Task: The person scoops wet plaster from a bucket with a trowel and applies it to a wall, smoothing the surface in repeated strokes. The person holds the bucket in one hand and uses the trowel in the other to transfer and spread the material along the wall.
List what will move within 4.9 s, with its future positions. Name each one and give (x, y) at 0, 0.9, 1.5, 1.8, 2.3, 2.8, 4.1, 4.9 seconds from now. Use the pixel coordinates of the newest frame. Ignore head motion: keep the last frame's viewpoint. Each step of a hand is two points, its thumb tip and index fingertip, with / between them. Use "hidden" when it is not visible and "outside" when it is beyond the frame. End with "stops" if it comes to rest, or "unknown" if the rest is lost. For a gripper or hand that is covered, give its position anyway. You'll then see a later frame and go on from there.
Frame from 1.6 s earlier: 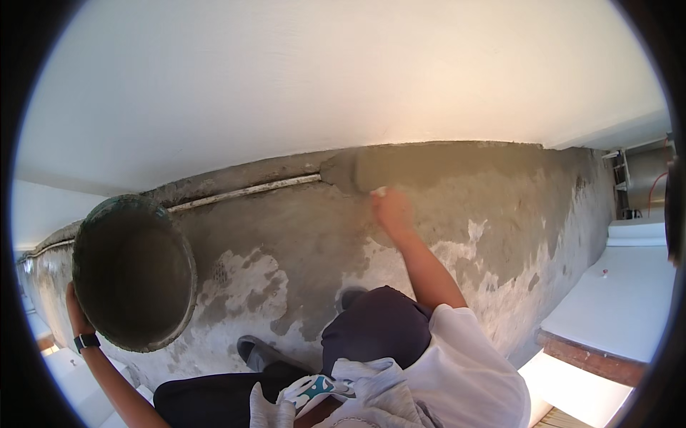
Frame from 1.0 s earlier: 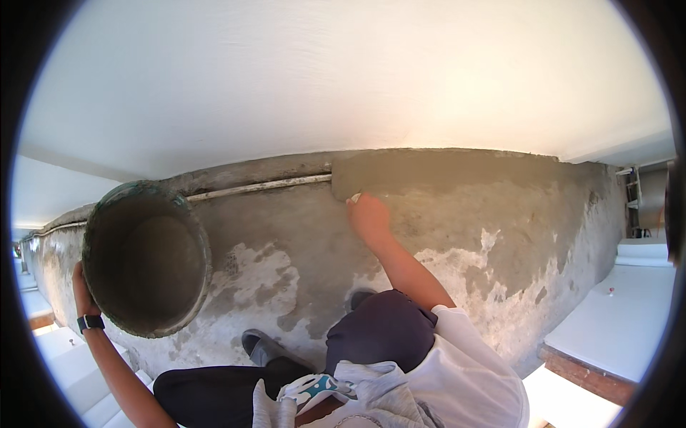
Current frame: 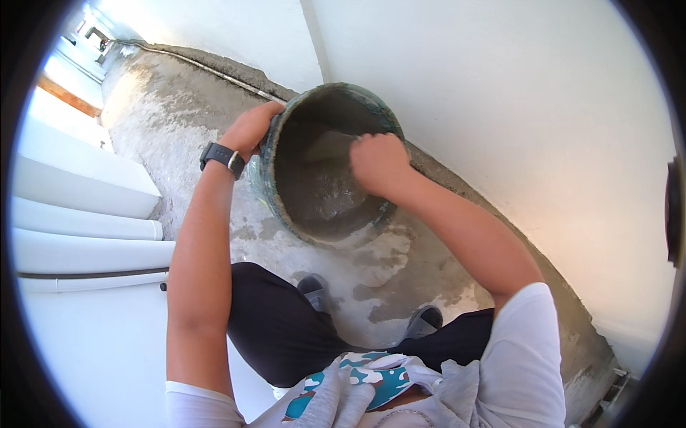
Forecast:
green plaster bucket: (331, 165) (324, 159) (316, 154) (322, 158) (328, 162) (329, 160) (315, 163) (326, 164)
trowel with white handle: (338, 146) (316, 169) (449, 179) (467, 201) (469, 164) (319, 198) (434, 181) (346, 173)
left hand: (279, 105)/(290, 118) (267, 104)/(280, 110) (250, 98)/(264, 107) (252, 100)/(268, 107) (272, 99)/(286, 106) (285, 108)/(292, 114) (247, 104)/(260, 111) (289, 101)/(295, 118)
right hand: (359, 165)/(366, 158) (317, 179)/(335, 184) (474, 184)/(490, 198) (471, 218)/(480, 208) (478, 202)/(487, 190) (331, 213)/(335, 208) (439, 202)/(447, 197) (367, 184)/(371, 179)

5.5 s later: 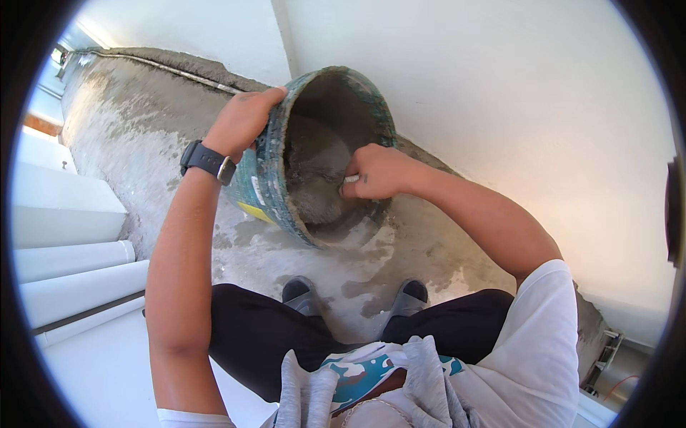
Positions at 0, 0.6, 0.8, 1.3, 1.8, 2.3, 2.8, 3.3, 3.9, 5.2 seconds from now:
green plaster bucket: (318, 158) (304, 154) (299, 153) (293, 154) (282, 153) (284, 152) (281, 153) (278, 153) (284, 152) (201, 130)
trowel with white handle: (326, 193) (460, 186) (460, 195) (455, 193) (439, 193) (422, 180) (419, 178) (419, 176) (419, 177) hidden
left hand: (279, 87)/(283, 112) (230, 89)/(249, 97) (225, 89)/(245, 97) (218, 92)/(237, 96) (205, 100)/(223, 102) (205, 97)/(223, 100) (201, 98)/(220, 101) (201, 98)/(220, 99) (209, 97)/(229, 100) (174, 92)/(185, 97)
right hand: (349, 190)/(356, 180) (479, 197)/(486, 198) (470, 215)/(478, 206) (459, 216)/(467, 208) (439, 211)/(448, 202) (425, 200)/(434, 191) (421, 199)/(430, 190) (420, 199)/(428, 191) (422, 199)/(430, 192) (245, 116)/(249, 110)

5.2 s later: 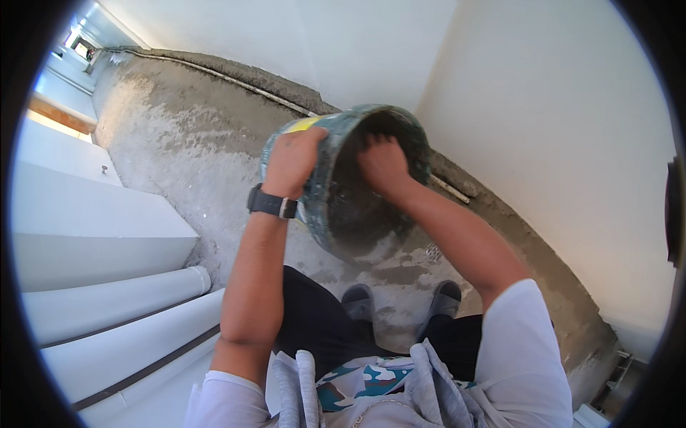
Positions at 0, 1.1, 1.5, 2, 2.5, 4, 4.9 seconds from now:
green plaster bucket: (349, 184) (318, 176) (316, 178) (314, 178) (309, 180) (313, 167) (310, 172)
left hand: (314, 134)/(321, 140) (251, 142)/(262, 153) (245, 147)/(256, 155) (246, 147)/(257, 158) (238, 150)/(250, 151) (245, 142)/(257, 154) (242, 150)/(253, 157)
right hand: (368, 163)/(370, 157) (305, 161)/(308, 161) (313, 180)/(309, 177) (294, 185)/(290, 181) (294, 171)/(295, 168) (307, 189)/(300, 183) (311, 184)/(309, 183)

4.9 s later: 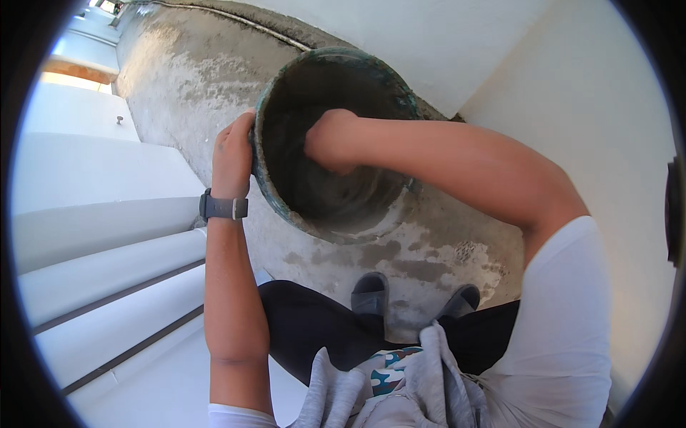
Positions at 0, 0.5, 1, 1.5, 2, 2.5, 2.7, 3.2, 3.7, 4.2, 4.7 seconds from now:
green plaster bucket: (337, 148) (343, 146) (342, 151) (347, 144) (343, 164) (345, 160) (341, 151) (352, 145) (347, 145) stops
trowel with white handle: hidden (343, 115) (329, 162) (319, 107) (334, 122) (342, 142) (346, 151) (357, 176) (342, 170) (325, 163) (330, 141)
left hand: (250, 113)/(266, 122) (263, 107)/(279, 131) (263, 104)/(276, 122) (272, 102)/(286, 123) (279, 101)/(287, 129) (279, 102)/(291, 125) (271, 97)/(287, 117) (275, 99)/(284, 133) (265, 99)/(283, 120) (267, 96)/(283, 122) (264, 102)/(282, 126)
right hand: (338, 159)/(336, 157) (329, 133)/(331, 127) (340, 151)/(338, 150) (332, 123)/(326, 107) (349, 146)/(345, 142) (355, 165)/(353, 163) (379, 158)/(373, 150) (359, 199)/(367, 193) (354, 152)/(350, 144) (344, 163)/(346, 156) (341, 155)/(333, 146)

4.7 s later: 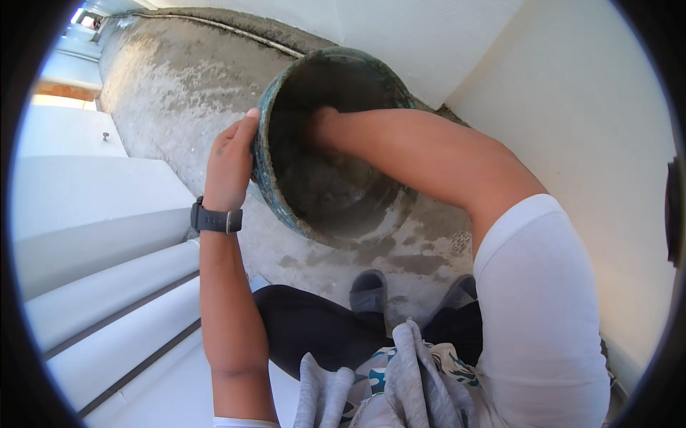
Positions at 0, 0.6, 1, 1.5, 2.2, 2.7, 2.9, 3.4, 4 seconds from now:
green plaster bucket: (336, 150) (329, 145) (330, 139) (333, 137) (344, 144) (337, 139) (339, 134) (330, 132) (321, 136)
trowel with white handle: (319, 144) (325, 113) (327, 106) (353, 101) (346, 172) (343, 192) (381, 172) (475, 148) (462, 160)
left hand: (250, 110)/(270, 133) (251, 103)/(271, 119) (254, 95)/(270, 114) (248, 91)/(264, 106) (258, 105)/(273, 127) (244, 106)/(263, 125) (245, 97)/(263, 115) (234, 93)/(254, 102) (228, 98)/(244, 104)
right hand: (330, 156)/(322, 148) (375, 131)/(371, 124) (374, 123)/(367, 113) (380, 116)/(377, 110) (365, 182)/(367, 176) (380, 203)/(393, 196) (416, 187)/(428, 181) (494, 170)/(503, 177) (462, 178)/(471, 170)

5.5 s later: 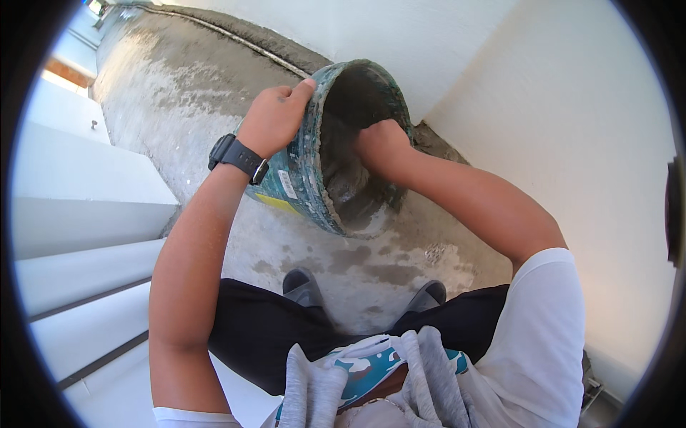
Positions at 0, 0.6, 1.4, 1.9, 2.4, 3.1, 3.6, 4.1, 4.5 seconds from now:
green plaster bucket: (337, 149) (347, 142) (330, 134) (331, 136) (330, 137) (330, 136) (305, 131) (294, 133) (285, 127)
trowel with white handle: (352, 150) (340, 185) (466, 181) (480, 173) (358, 142) (338, 179) (469, 177) (467, 203) (467, 206)
left hand: (309, 78)/(296, 110) (304, 73)/(296, 100) (262, 68)/(271, 88) (270, 71)/(278, 95) (280, 74)/(282, 99) (272, 77)/(278, 103) (227, 78)/(244, 79) (220, 79)/(237, 85) (218, 76)/(235, 78)
right hand: (372, 159)/(376, 158) (355, 185)/(363, 176) (482, 200)/(490, 202) (485, 199)/(492, 197) (370, 155)/(373, 155) (362, 178)/(369, 174) (494, 191)/(500, 202) (468, 229)/(478, 220) (465, 232)/(475, 223)

